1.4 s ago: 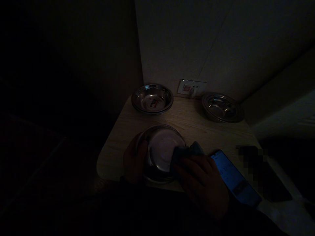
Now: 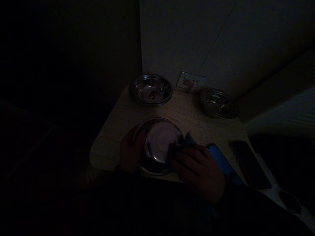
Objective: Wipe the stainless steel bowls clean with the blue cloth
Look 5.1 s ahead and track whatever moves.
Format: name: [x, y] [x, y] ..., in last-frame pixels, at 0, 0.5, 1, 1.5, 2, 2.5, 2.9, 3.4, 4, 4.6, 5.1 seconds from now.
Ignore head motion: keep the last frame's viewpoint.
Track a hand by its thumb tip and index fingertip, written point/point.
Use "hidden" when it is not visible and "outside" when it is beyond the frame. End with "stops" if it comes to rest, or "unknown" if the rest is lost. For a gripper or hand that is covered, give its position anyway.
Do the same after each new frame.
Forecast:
blue cloth: [180, 146] [172, 143] [179, 148] [164, 139] [172, 148] [175, 147] [177, 143] [168, 137] [197, 163] [179, 147] [184, 152]
right hand: [172, 164]/[165, 161] [172, 164]/[165, 159] [170, 163]/[163, 159] [161, 163]/[156, 158] [163, 168]/[156, 162] [168, 168]/[161, 162] [169, 161]/[161, 155] [162, 158]/[157, 153] [208, 150]/[201, 146] [181, 158]/[179, 145] [183, 169]/[175, 161]

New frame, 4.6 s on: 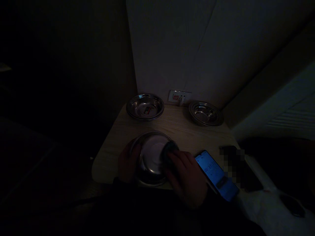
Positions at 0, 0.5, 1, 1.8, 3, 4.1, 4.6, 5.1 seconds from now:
stainless steel bowl: [154, 158] [154, 157] [155, 158] [154, 159] [156, 155] [155, 159] [155, 159] [160, 153]
blue cloth: [170, 155] [175, 160] [171, 158] [168, 157] [170, 158] [163, 149] [177, 153] [184, 154]
left hand: [139, 143]/[139, 138] [140, 142]/[136, 140] [139, 142]/[137, 141] [138, 144]/[144, 141] [135, 152]/[138, 142] [136, 152]/[140, 144] [142, 151]/[144, 145] [142, 141]/[147, 137]
right hand: [171, 165]/[170, 154] [175, 176]/[167, 169] [166, 175]/[159, 171] [164, 176]/[157, 167] [162, 173]/[156, 164] [149, 167]/[145, 158] [176, 169]/[169, 160] [180, 169]/[174, 159]

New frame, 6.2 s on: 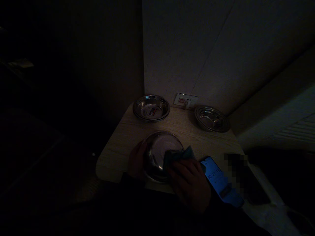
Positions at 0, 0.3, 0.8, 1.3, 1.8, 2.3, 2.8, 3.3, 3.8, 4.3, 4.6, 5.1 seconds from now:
blue cloth: [178, 157] [170, 145] [179, 156] [177, 156] [174, 154] [187, 160] [179, 156] [180, 160] [174, 154] [187, 162] [188, 162] [179, 157]
right hand: [171, 176]/[164, 168] [160, 163]/[156, 156] [170, 172]/[165, 165] [169, 172]/[164, 166] [167, 171]/[163, 165] [183, 175]/[177, 168] [171, 172]/[166, 165] [170, 175]/[165, 169] [168, 173]/[163, 168] [184, 177]/[178, 171] [185, 177]/[178, 169] [171, 174]/[166, 169]

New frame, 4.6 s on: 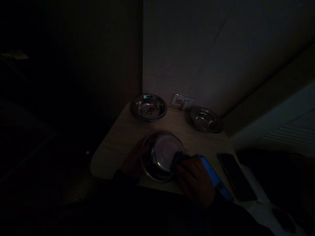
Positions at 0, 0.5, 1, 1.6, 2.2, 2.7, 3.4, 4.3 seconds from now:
blue cloth: [182, 161] [173, 156] [177, 160] [174, 159] [170, 153] [175, 157] [174, 157] [184, 165]
right hand: [178, 174]/[173, 167] [165, 172]/[161, 166] [167, 173]/[162, 168] [163, 174]/[159, 169] [161, 171]/[157, 164] [169, 174]/[165, 168] [168, 173]/[164, 167] [181, 180]/[175, 174]

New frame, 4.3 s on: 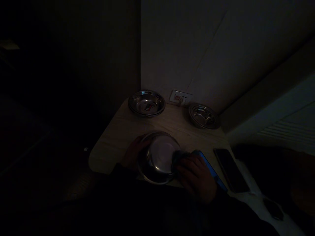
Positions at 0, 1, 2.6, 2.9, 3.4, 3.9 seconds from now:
stainless steel bowl: [159, 157] [160, 152] [156, 154] [152, 161] [155, 160] [164, 170]
blue cloth: [182, 159] [176, 157] hidden [166, 137] hidden hidden
left hand: [149, 141]/[153, 134] [148, 139]/[151, 132] [142, 137]/[146, 132] [134, 138]/[143, 138] [134, 140]/[141, 138] [145, 146]/[155, 139]
right hand: [179, 173]/[173, 168] [169, 169]/[164, 164] [155, 130]/[151, 127] [138, 146]/[137, 141] [151, 143]/[143, 136] [165, 161]/[151, 145]

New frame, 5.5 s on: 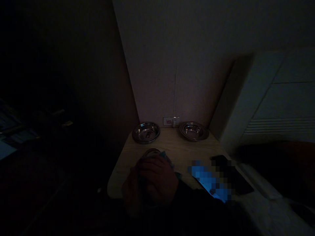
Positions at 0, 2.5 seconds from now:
stainless steel bowl: [154, 174] [160, 177]
blue cloth: [163, 159] [176, 169]
right hand: [142, 183]/[132, 175] [152, 201]/[143, 180]

